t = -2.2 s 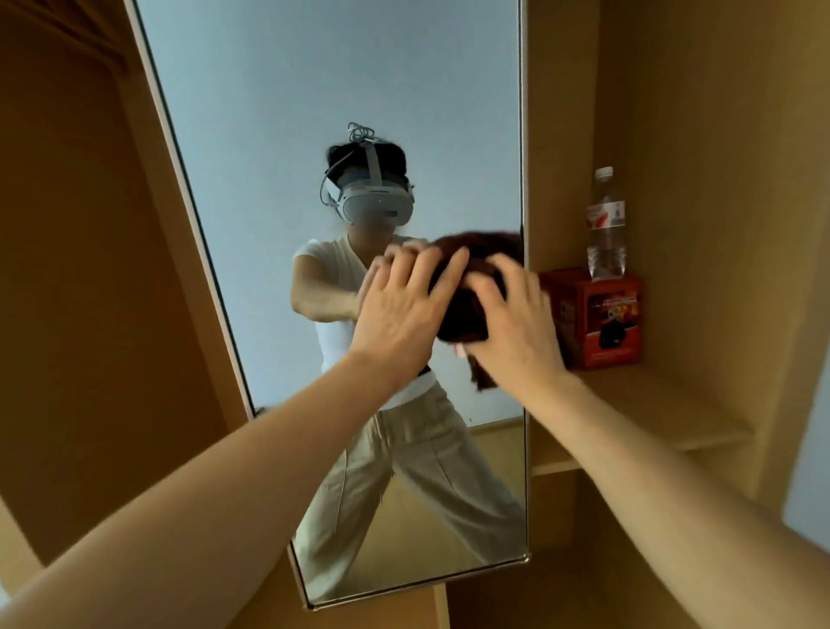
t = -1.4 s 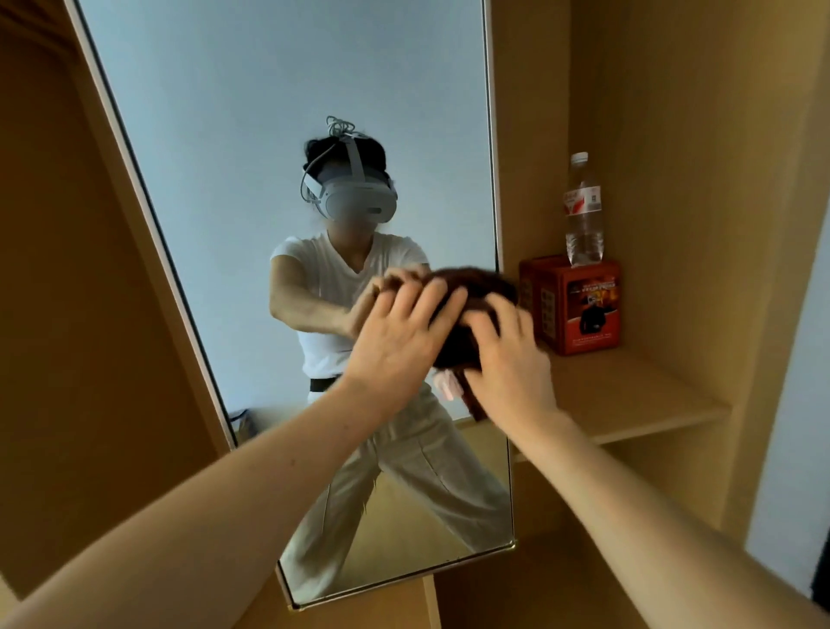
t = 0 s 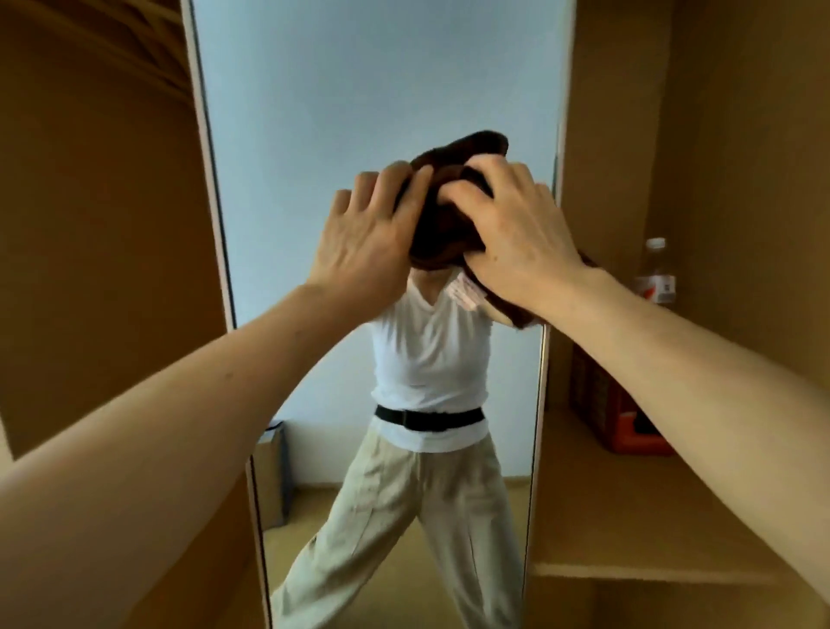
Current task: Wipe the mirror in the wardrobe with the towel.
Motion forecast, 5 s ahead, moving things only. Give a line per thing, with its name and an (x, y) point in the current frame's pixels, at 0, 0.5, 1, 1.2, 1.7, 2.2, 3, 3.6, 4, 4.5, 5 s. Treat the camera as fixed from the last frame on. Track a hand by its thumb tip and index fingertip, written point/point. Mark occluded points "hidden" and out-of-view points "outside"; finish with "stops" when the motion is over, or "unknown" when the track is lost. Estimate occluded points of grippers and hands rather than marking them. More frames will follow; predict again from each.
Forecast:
dark brown towel: (456, 218) (443, 226) (407, 309) (406, 359) (408, 506) (394, 498) (430, 549) (451, 554) (474, 484) (508, 460) (493, 617)
left hand: (409, 251)/(413, 172) (386, 264)/(403, 191) (353, 328)/(360, 271) (354, 376)/(363, 319) (358, 516)/(375, 474) (357, 512)/(363, 462) (383, 575)/(406, 512) (417, 577)/(426, 518) (438, 483)/(458, 438) (459, 450)/(496, 408) (444, 610)/(487, 582)
right hand: (472, 245)/(448, 190) (458, 264)/(435, 205) (428, 333)/(392, 289) (429, 374)/(395, 337) (428, 522)/(395, 493) (407, 508)/(368, 485) (453, 566)/(424, 538) (462, 573)/(439, 544) (480, 482)/(458, 454) (504, 454)/(495, 419) outside/(491, 605)

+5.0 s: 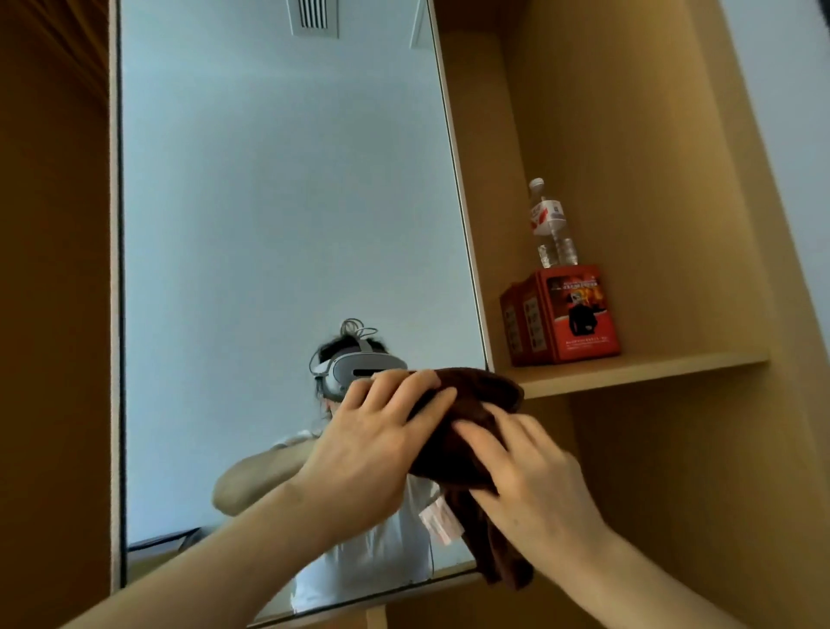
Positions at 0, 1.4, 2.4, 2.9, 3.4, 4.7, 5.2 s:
dark brown towel: (464, 447) (428, 340) (411, 340) (377, 385) (344, 266) (292, 279) (254, 287)
left hand: (401, 468)/(447, 392) (382, 369)/(407, 290) (354, 355)/(390, 288) (329, 431)/(349, 359) (284, 290)/(316, 221) (95, 283)/(140, 328) (75, 295)/(149, 346)
right hand: (462, 503)/(458, 430) (443, 375)/(423, 321) (430, 348)/(405, 304) (419, 446)/(384, 384) (367, 286)/(341, 227) (248, 296)/(289, 215) (211, 285)/(212, 238)

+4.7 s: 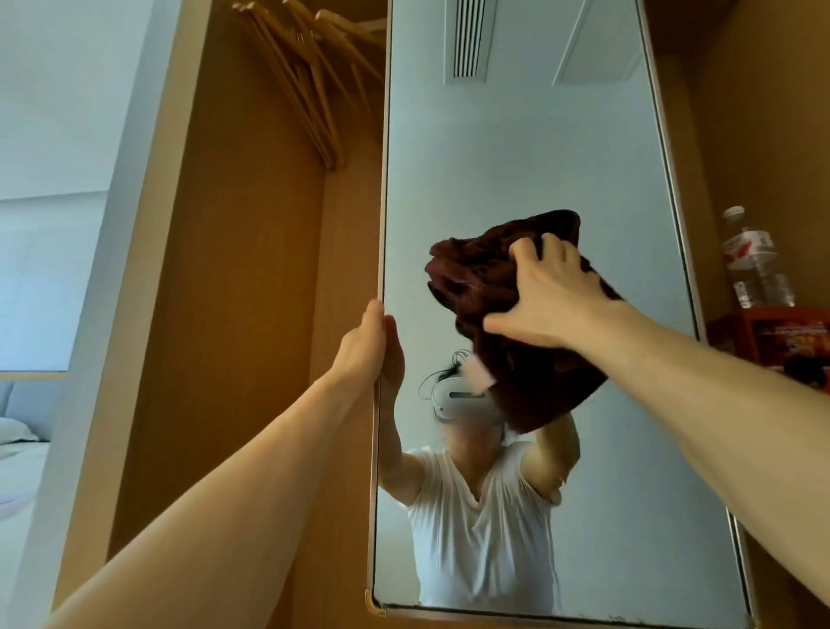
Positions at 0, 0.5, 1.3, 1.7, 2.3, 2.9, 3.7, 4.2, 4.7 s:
dark brown towel: (519, 309) (487, 313) (465, 328) (460, 438) (446, 454) (503, 373) (591, 388) (616, 432) (654, 545)
left hand: (374, 302)/(394, 339) (364, 310)/(388, 352) (372, 332)/(406, 360) (408, 356)/(413, 375) (363, 338)/(394, 379) (382, 356)/(397, 384) (549, 456)/(527, 377) (564, 450)/(547, 413) (591, 551)/(577, 514)
right hand: (485, 321)/(517, 253) (454, 309)/(456, 271) (427, 342)/(422, 301) (433, 463)/(413, 419) (429, 476)/(395, 425) (473, 395)/(478, 344) (560, 414)/(566, 357) (598, 459)/(590, 390) (623, 586)/(614, 503)

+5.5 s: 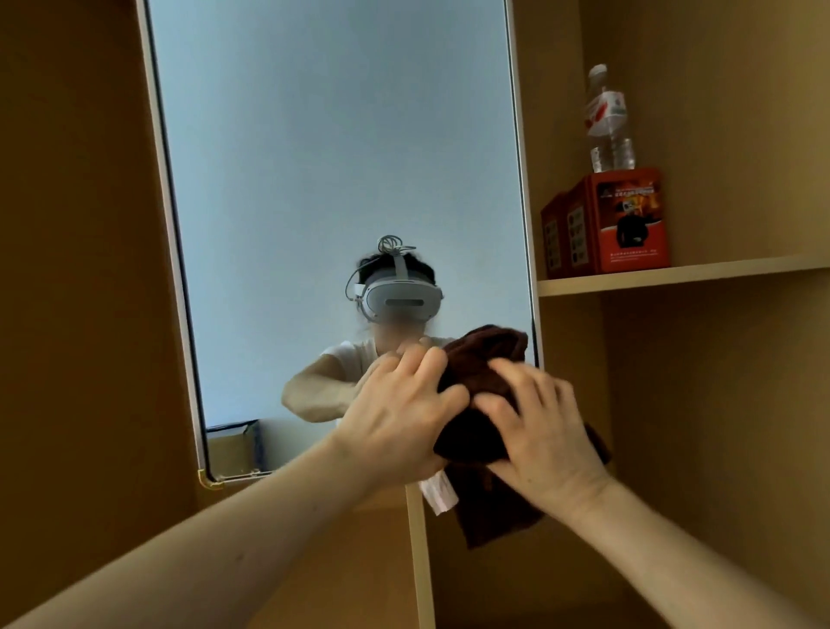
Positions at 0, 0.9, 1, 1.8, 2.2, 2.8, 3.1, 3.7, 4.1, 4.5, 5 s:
dark brown towel: (490, 425) (496, 281) (496, 269) (447, 287) (452, 455) (444, 425) (457, 413) (443, 444) (408, 306) (395, 397) (362, 347)
left hand: (455, 430)/(443, 405) (446, 291)/(451, 243) (453, 263)/(456, 216) (403, 304)/(390, 265) (419, 510)/(412, 461) (402, 468)/(400, 417) (412, 446)/(408, 396) (406, 479)/(399, 444) (355, 350)/(337, 302) (229, 355)/(215, 340) (191, 348)/(226, 375)
right hand: (473, 457)/(477, 395) (477, 297)/(496, 231) (473, 273)/(497, 208) (423, 293)/(420, 237) (447, 517)/(437, 448) (437, 461)/(430, 403) (459, 441)/(446, 378) (440, 488)/(427, 430) (396, 333)/(387, 275) (400, 433)/(384, 372) (351, 356)/(339, 301)

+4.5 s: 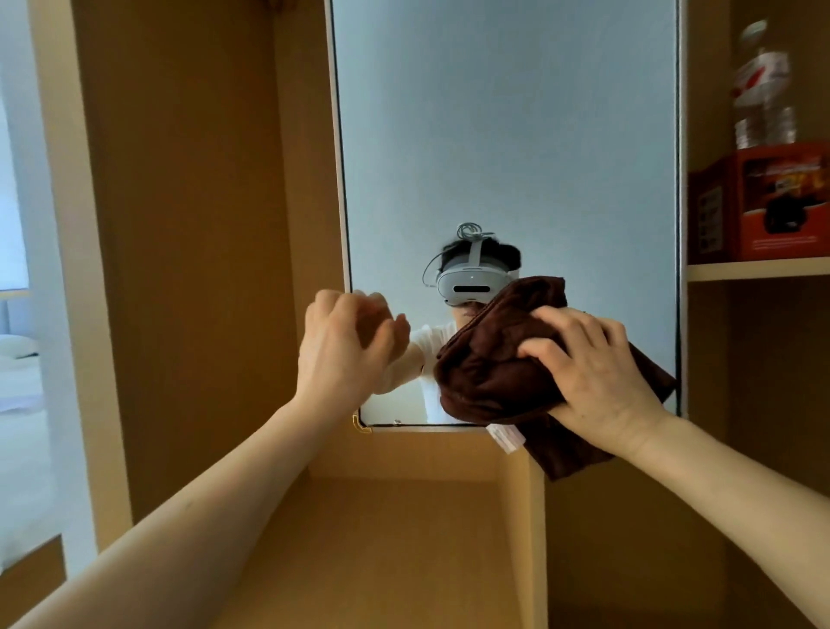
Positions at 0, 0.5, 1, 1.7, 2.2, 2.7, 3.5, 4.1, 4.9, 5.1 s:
dark brown towel: (529, 370) (503, 320) (483, 419) (420, 320) (418, 382) (426, 313) (624, 315) (636, 315) (641, 218) (646, 286)
left hand: (389, 319)/(375, 306) (354, 312)/(370, 339) (360, 317)/(384, 349) (344, 310)/(385, 325) (345, 306)/(383, 341) (336, 300)/(380, 328) (512, 335)/(478, 259) (581, 357)/(605, 295) (628, 233)/(607, 194) (631, 308)/(609, 274)
right hand: (530, 403)/(523, 345) (491, 328)/(486, 276) (482, 480)/(462, 409) (402, 333)/(364, 297) (398, 404)/(356, 370) (414, 326)/(378, 303) (629, 326)/(622, 278) (608, 323)/(631, 274) (658, 223)/(639, 159) (655, 328)/(644, 254)

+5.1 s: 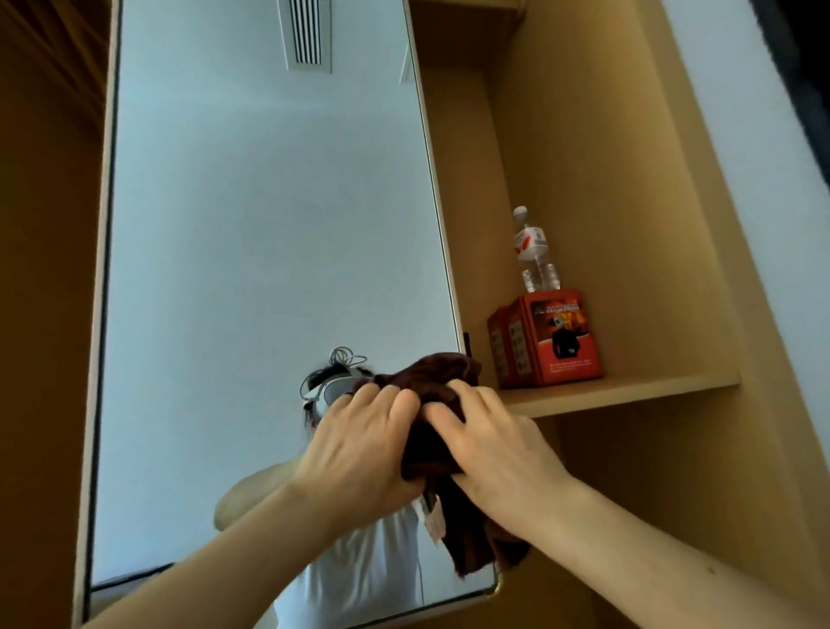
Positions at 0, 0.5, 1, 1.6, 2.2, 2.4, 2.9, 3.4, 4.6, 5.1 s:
dark brown towel: (438, 441) (432, 383) (423, 305) (425, 318) (422, 299) (428, 378) (415, 432) (392, 365) outside outside
left hand: (423, 469)/(403, 431) (424, 406)/(400, 370) (415, 308)/(397, 269) (415, 324)/(397, 285) (413, 306)/(397, 263) (421, 381)/(406, 338) (407, 457)/(388, 416) (378, 376)/(360, 330) outside outside
right hand: (456, 481)/(432, 408) (445, 390)/(423, 332) (428, 293)/(411, 245) (430, 309)/(412, 267) (429, 294)/(413, 252) (425, 374)/(410, 327) (437, 466)/(416, 404) (392, 366)/(380, 313) outside outside

